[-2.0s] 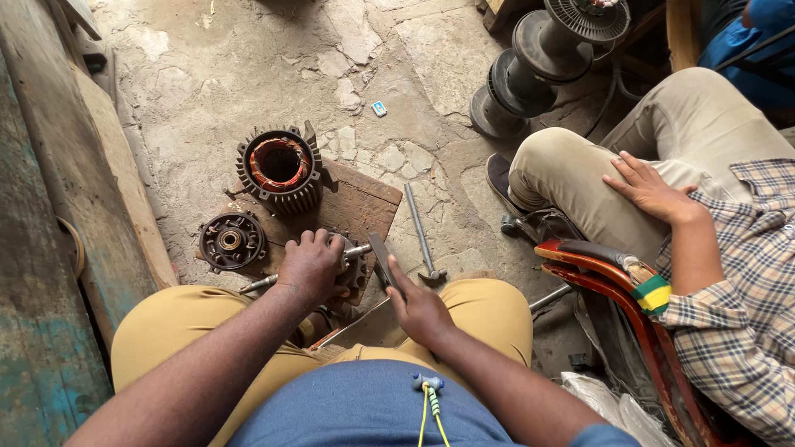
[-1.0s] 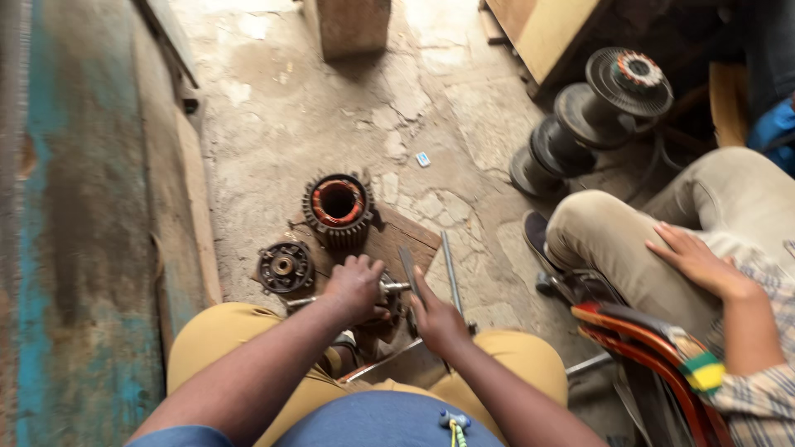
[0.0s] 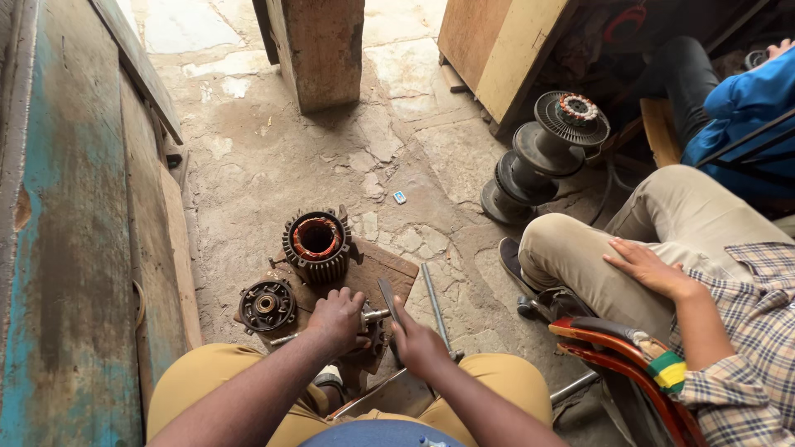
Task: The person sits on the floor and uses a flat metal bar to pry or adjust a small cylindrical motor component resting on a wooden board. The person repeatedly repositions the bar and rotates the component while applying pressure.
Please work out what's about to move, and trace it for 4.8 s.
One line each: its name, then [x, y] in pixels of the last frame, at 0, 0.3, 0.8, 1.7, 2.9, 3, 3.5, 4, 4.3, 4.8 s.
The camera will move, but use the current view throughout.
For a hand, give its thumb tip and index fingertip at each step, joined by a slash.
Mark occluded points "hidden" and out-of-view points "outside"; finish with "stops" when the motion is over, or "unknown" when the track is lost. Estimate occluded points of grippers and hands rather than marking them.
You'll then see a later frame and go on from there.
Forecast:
flat metal file: [390, 302] [397, 316] [389, 298] [406, 333] [402, 313] [408, 331] [395, 305] [396, 298] [420, 329] [397, 344]
left hand: [365, 347]/[355, 300] [373, 344]/[361, 300] [373, 346]/[361, 315] [375, 338]/[364, 312] [376, 336]/[361, 307] [375, 339]/[357, 310] [376, 337]/[357, 307] [376, 336]/[357, 303] [379, 337]/[360, 309] [376, 331]/[359, 299]
right hand: [394, 328]/[398, 296] [403, 344]/[406, 310] [395, 325]/[397, 296] [412, 358]/[413, 324] [409, 335]/[409, 308] [420, 356]/[418, 331] [401, 328]/[402, 301] [397, 304]/[395, 277] [433, 354]/[430, 331] [408, 367]/[401, 346]

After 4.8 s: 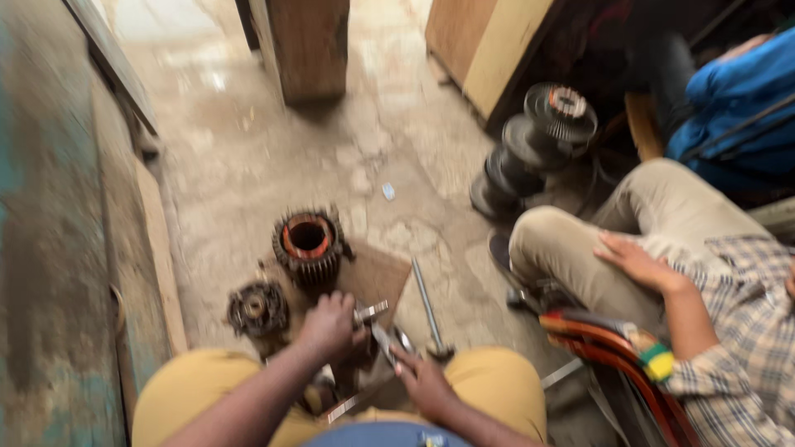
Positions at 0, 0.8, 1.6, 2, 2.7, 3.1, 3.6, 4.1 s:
flat metal file: [386, 346] [370, 292] [374, 306] [371, 302] [365, 281] [366, 283] [358, 281] [365, 281]
right hand: [397, 369]/[391, 349] [379, 313]/[375, 288] [384, 332]/[379, 307] [379, 331]/[377, 305] [374, 309]/[371, 286] [377, 313]/[375, 290] [369, 308]/[366, 285] [373, 307]/[369, 282]

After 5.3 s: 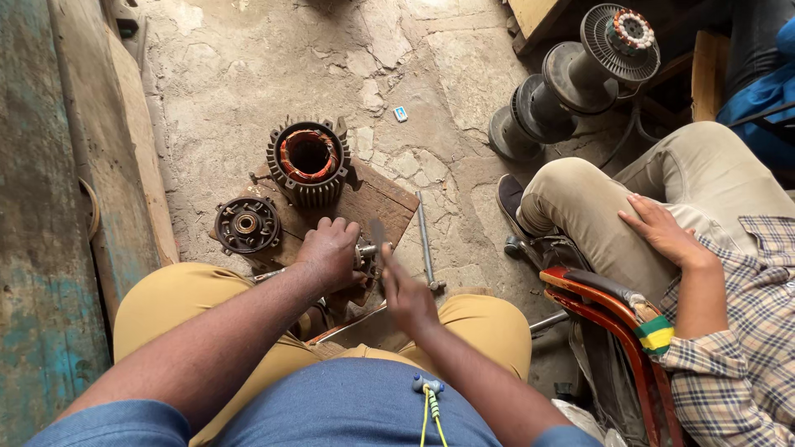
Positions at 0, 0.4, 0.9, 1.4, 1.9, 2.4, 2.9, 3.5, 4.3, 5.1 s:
flat metal file: [381, 247] [379, 246] [383, 226] [383, 224] [412, 248] [413, 279] [390, 263] [380, 251] [370, 232] [374, 223]
right hand: [386, 274]/[387, 244] [383, 277]/[382, 246] [389, 260]/[390, 234] [387, 255]/[386, 225] [413, 261]/[415, 238] [413, 310]/[421, 277] [394, 298]/[398, 267] [382, 285]/[385, 252] [378, 263]/[381, 233] [380, 256]/[384, 226]

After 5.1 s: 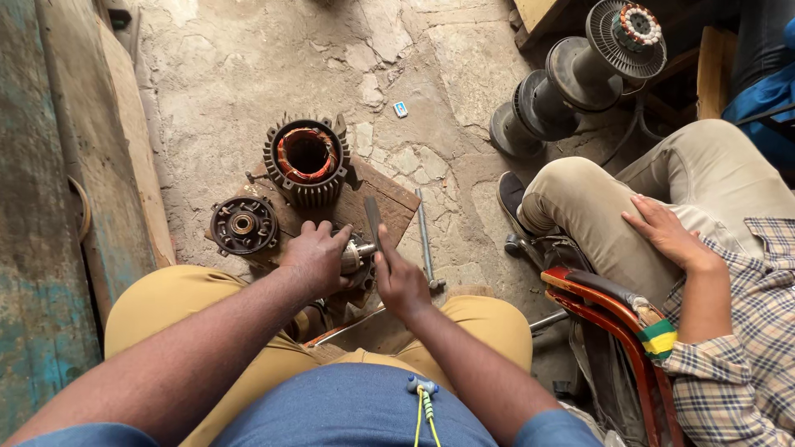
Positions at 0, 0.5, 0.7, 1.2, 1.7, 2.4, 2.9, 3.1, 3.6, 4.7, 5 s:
flat metal file: [375, 226] [380, 221] [374, 240] [399, 254] [416, 283] [398, 275] [377, 218] [378, 253] [378, 255] [393, 250] [384, 227]
left hand: [345, 292]/[345, 227] [345, 288]/[346, 228] [348, 289]/[342, 230] [344, 293]/[340, 235] [341, 287]/[338, 243] [350, 292]/[331, 250] [347, 287]/[333, 250] [343, 287]/[333, 248] stops
right hand: [380, 260]/[384, 229] [384, 254]/[390, 223] [377, 273]/[381, 238] [403, 285]/[406, 258] [418, 315]/[422, 287] [408, 313]/[408, 283] [384, 254]/[384, 227] [384, 286]/[385, 255] [384, 290]/[382, 259] [396, 281]/[398, 249] [391, 256]/[391, 226]

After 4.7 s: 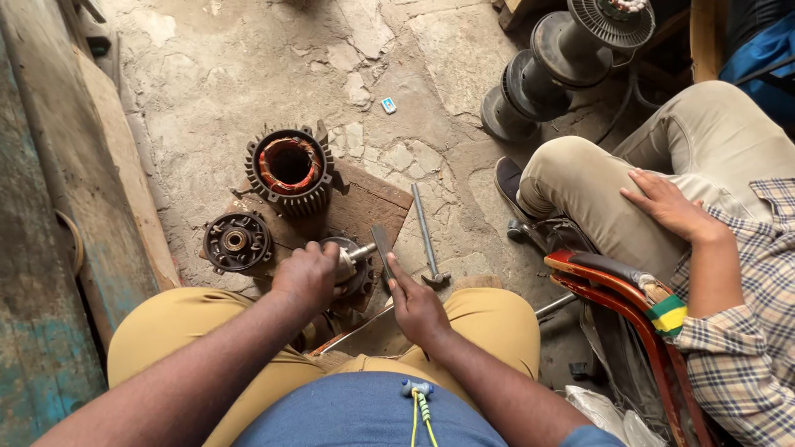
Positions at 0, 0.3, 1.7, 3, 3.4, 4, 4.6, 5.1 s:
flat metal file: [384, 252] [373, 230] [381, 253] [369, 257] [361, 235] [363, 251] [385, 254] [405, 258]
left hand: [335, 293]/[320, 255] [339, 293]/[321, 253] [336, 297]/[316, 260] [329, 275]/[324, 255] [324, 276]/[316, 255] [335, 287]/[320, 256] [332, 284]/[321, 256] [335, 292]/[320, 258]
right hand: [390, 283]/[389, 251] [383, 258]/[380, 229] [388, 277]/[384, 248] [377, 288]/[373, 258] [368, 259]/[363, 234] [370, 278]/[365, 248] [396, 282]/[392, 254] [413, 287]/[414, 263]

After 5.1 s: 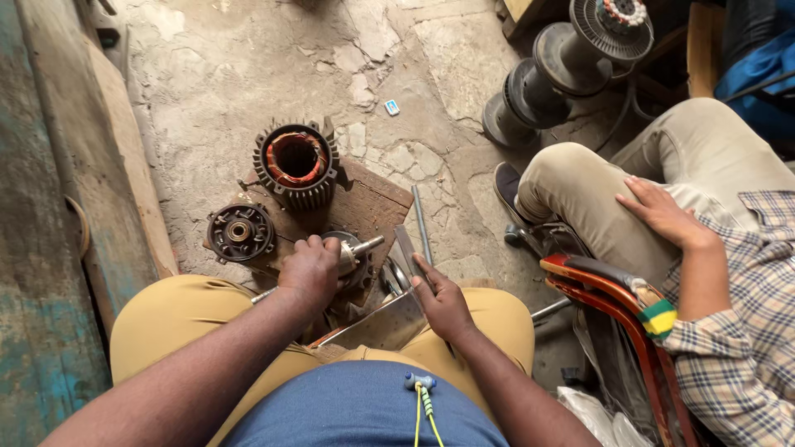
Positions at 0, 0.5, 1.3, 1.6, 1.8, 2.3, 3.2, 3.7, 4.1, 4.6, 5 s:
flat metal file: [407, 252] [370, 230] [373, 250] [365, 218] [370, 247] [367, 241] [366, 242] [360, 236] [374, 249] [378, 251] [387, 259]
right hand: [415, 281]/[416, 257] [380, 256]/[376, 235] [380, 279]/[376, 250] [374, 248]/[371, 223] [376, 276]/[373, 246] [373, 269]/[369, 238] [372, 272]/[370, 240] [370, 270]/[369, 241] [383, 276]/[379, 250] [383, 278]/[381, 249] [392, 290]/[391, 259]

